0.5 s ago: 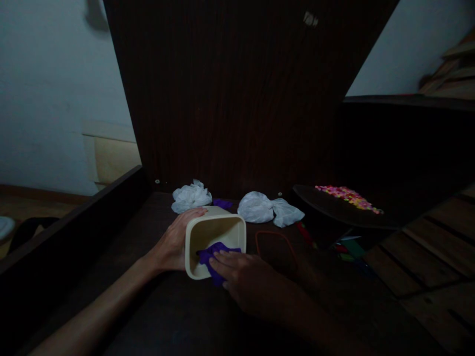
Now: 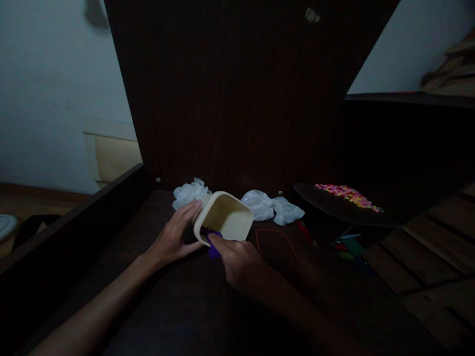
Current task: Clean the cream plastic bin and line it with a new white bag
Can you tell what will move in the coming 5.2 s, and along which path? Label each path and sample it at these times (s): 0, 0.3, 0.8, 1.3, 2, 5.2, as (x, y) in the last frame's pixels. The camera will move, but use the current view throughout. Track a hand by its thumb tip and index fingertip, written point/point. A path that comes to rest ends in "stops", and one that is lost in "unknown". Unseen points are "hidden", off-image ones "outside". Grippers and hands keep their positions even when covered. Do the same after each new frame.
cream plastic bin: (222, 221) (221, 220) (218, 236) (218, 238) (221, 244) (219, 245)
purple cleaning cloth: (213, 243) (208, 240) (201, 266) (209, 262) (218, 256) hidden
left hand: (205, 240)/(201, 206) (210, 246)/(202, 206) (209, 253)/(201, 212) (214, 259)/(205, 214) (214, 260)/(211, 217) (210, 255)/(207, 217)
right hand: (220, 259)/(206, 236) (206, 249)/(199, 230) (177, 332)/(193, 258) (182, 310)/(193, 255) (213, 287)/(215, 278) unknown

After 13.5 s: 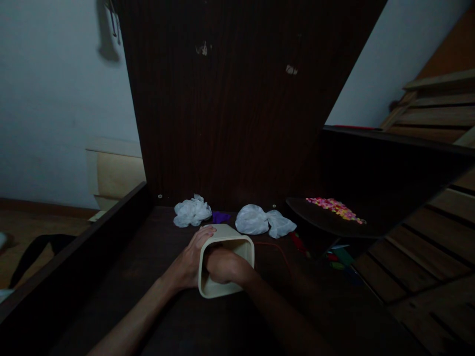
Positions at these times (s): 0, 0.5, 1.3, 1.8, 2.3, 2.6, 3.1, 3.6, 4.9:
purple cleaning cloth: (224, 277) (226, 279) (213, 278) (216, 259) (211, 275) (224, 287) (265, 218) (224, 217) (222, 216)
left hand: (216, 274)/(214, 237) (219, 280)/(215, 236) (216, 274)/(212, 235) (219, 278)/(216, 239) (215, 274)/(211, 233) (217, 273)/(212, 229) (220, 292)/(209, 231) (220, 284)/(214, 230) (218, 286)/(209, 233)
right hand: (210, 274)/(207, 274) (217, 344)/(225, 298) (217, 340)/(205, 283) (218, 340)/(213, 274) (214, 322)/(204, 280) (241, 295)/(219, 286) (269, 212)/(264, 213) (220, 210)/(222, 211) (255, 229)/(240, 230)

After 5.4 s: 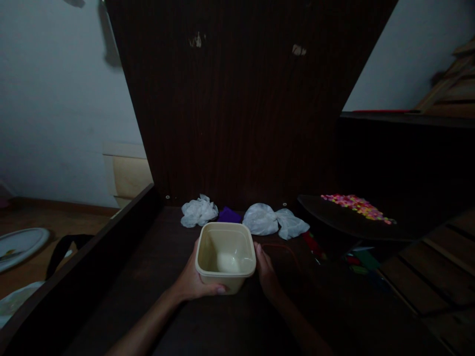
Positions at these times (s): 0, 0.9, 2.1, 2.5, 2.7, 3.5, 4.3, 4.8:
crumpled white plastic bag: (199, 212) (199, 212) (199, 212) (199, 212) (199, 212) (197, 212) (217, 190) (217, 181)
left hand: (223, 292)/(216, 236) (225, 288)/(214, 236) (223, 292)/(213, 236) (224, 292)/(215, 235) (225, 294)/(216, 235) (211, 301)/(202, 230) (208, 206)/(206, 192) (193, 176)/(194, 175)
right hand: (256, 245)/(242, 241) (255, 247)/(242, 258) (260, 236)/(246, 237) (233, 206)/(231, 208) (213, 212)/(214, 208) (206, 212)/(210, 213) (221, 163)/(219, 162) (248, 162)/(246, 161)

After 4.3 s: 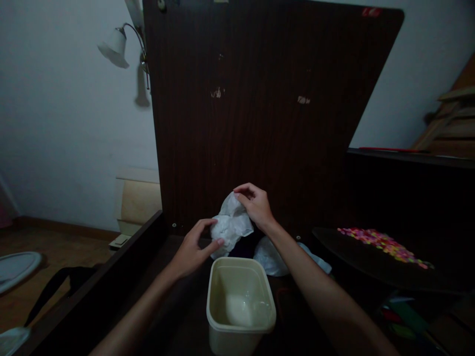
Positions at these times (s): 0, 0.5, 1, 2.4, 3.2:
crumpled white plastic bag: (231, 223) (231, 213) (220, 219) (245, 280) (237, 285)
left hand: (221, 240)/(218, 223) (207, 207)/(208, 206) (190, 192)/(189, 192) (215, 265)/(207, 281) (187, 286)/(184, 290)
right hand: (235, 194)/(233, 193) (261, 194)/(259, 192) (260, 213)/(254, 211) (269, 266)/(278, 290) (281, 310)/(264, 241)

